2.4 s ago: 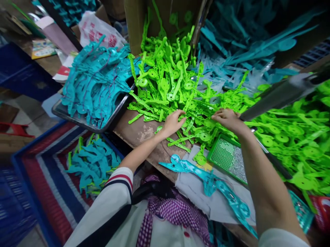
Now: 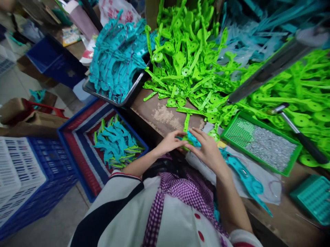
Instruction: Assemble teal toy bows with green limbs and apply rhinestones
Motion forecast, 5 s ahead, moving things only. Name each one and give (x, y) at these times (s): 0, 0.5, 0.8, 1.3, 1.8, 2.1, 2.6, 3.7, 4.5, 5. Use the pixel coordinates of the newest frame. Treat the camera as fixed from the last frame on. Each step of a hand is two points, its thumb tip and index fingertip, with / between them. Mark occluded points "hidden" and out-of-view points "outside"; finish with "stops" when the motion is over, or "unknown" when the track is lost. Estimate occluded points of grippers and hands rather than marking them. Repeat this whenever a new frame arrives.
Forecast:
green bow limb half: (186, 129) (188, 131) (184, 125) (181, 123) (181, 123) (180, 124) (180, 127) stops
left hand: (189, 143)/(186, 135) (183, 143)/(184, 133) (180, 143)/(183, 139) (180, 144)/(181, 139) (179, 145)/(177, 139) (178, 144)/(176, 139) (175, 144)/(174, 139) (197, 148)/(194, 146) (183, 120)/(182, 118) (180, 130)/(179, 127)
right hand: (190, 146)/(189, 130) (192, 149)/(188, 143) (189, 138)/(185, 134) (185, 137)/(181, 129) (185, 138)/(183, 125) (185, 140)/(182, 128) unknown

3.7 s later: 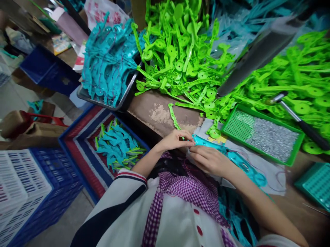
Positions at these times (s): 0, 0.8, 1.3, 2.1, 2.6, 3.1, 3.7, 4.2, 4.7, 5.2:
left hand: (196, 146)/(194, 145) (179, 120)/(179, 117) (178, 130)/(177, 126) (173, 113)/(178, 111) (174, 115)/(176, 114) stops
right hand: (195, 162)/(187, 160) (180, 123)/(179, 127) (177, 128)/(178, 131) (175, 113)/(176, 115) (175, 113)/(177, 115) (175, 113)/(177, 116) (175, 116)/(177, 118) (172, 123)/(171, 121) (177, 125)/(176, 125) (181, 126)/(180, 126)

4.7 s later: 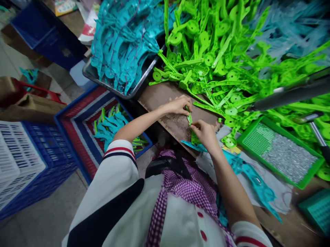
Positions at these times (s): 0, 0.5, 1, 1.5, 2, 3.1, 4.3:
green bow limb half: (190, 122) (192, 126) (191, 125) (191, 124) (191, 124) (192, 129) (192, 129)
left hand: (189, 115)/(191, 113) (189, 115)/(192, 113) (189, 115)/(192, 113) (189, 116)/(191, 114) (190, 120)/(194, 115) (191, 121)/(194, 123) (195, 133)/(193, 128)
right hand: (192, 127)/(190, 126) (195, 128)/(194, 127) (195, 128)/(195, 128) (194, 128)/(196, 131) (194, 128)/(195, 131) (201, 144)/(197, 137) (208, 150)/(204, 145)

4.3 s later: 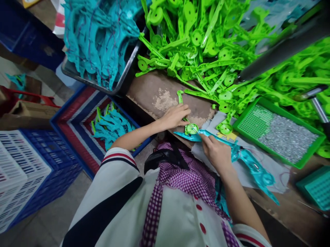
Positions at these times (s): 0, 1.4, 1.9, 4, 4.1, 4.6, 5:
teal toy bow body: (236, 151) (240, 154) (246, 160) (231, 152) (246, 156) (232, 151) (232, 151)
green bow limb half: (185, 119) (183, 115) (184, 112) (186, 115) stops
clear plastic blade insert: hidden hidden hidden outside outside (173, 124) (172, 116)
left hand: (188, 123)/(186, 118) (184, 126)/(200, 136) (185, 127)/(200, 136) outside outside (172, 142)/(179, 139) (176, 123)/(170, 110)
right hand: (203, 139)/(199, 134) (211, 135)/(210, 136) (217, 140)/(217, 143) (239, 148)/(232, 145) (233, 143)/(223, 139) (173, 152)/(172, 135) (177, 144)/(175, 126)

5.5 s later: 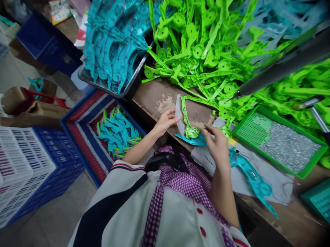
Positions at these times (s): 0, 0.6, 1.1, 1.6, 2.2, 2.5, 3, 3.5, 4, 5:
green bow limb half: (187, 120) (187, 121) (187, 121) (188, 122) (185, 116) (185, 112) (184, 112) (186, 115) (189, 124) (189, 124)
clear plastic blade insert: (179, 117) (183, 118) (184, 119) (184, 122) (184, 126) (182, 121) stops
green bow limb cover half: hidden hidden hidden hidden hidden hidden hidden hidden (174, 77) (192, 106)
left hand: (183, 118)/(178, 112) (188, 117)/(180, 113) (189, 121)/(183, 104) (184, 114)/(186, 107) (185, 114)/(185, 110) (182, 115)/(183, 107) (183, 116)/(183, 108) (181, 100)/(179, 94) (170, 85)/(167, 84) (163, 108)/(165, 109)
right hand: (204, 130)/(203, 126) (197, 132)/(195, 128) (196, 132)/(195, 129) (197, 132)/(194, 131) (188, 121)/(185, 116) (186, 122)/(183, 116) (186, 123)/(182, 117) (190, 123)/(187, 116) (187, 141)/(182, 137) (225, 102)/(221, 98)

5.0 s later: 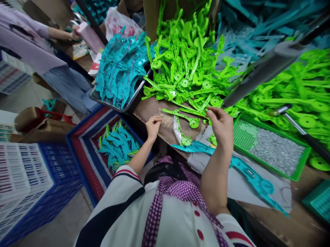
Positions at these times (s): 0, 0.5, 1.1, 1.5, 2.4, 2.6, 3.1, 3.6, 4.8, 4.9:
green bow limb cover half: (183, 117) (182, 117) (179, 135) (183, 131) (179, 130) (180, 130) (180, 131) (180, 130) (184, 136) (184, 135)
left hand: (160, 120)/(161, 121) (156, 122)/(152, 117) (170, 121)/(165, 115) (184, 114)/(179, 112) (176, 117)/(178, 113) (176, 117)/(179, 114) (178, 117)/(179, 116) (178, 119)/(179, 118) (183, 125)/(181, 118) (183, 126)/(181, 117)
right hand: (209, 112)/(207, 110) (191, 127)/(191, 120) (195, 148)/(192, 153) (191, 152)/(196, 139) (183, 146)/(183, 137) (184, 146)/(184, 137) (184, 146)/(182, 140) (186, 147)/(181, 142) (245, 113)/(246, 102) (213, 134)/(210, 129)

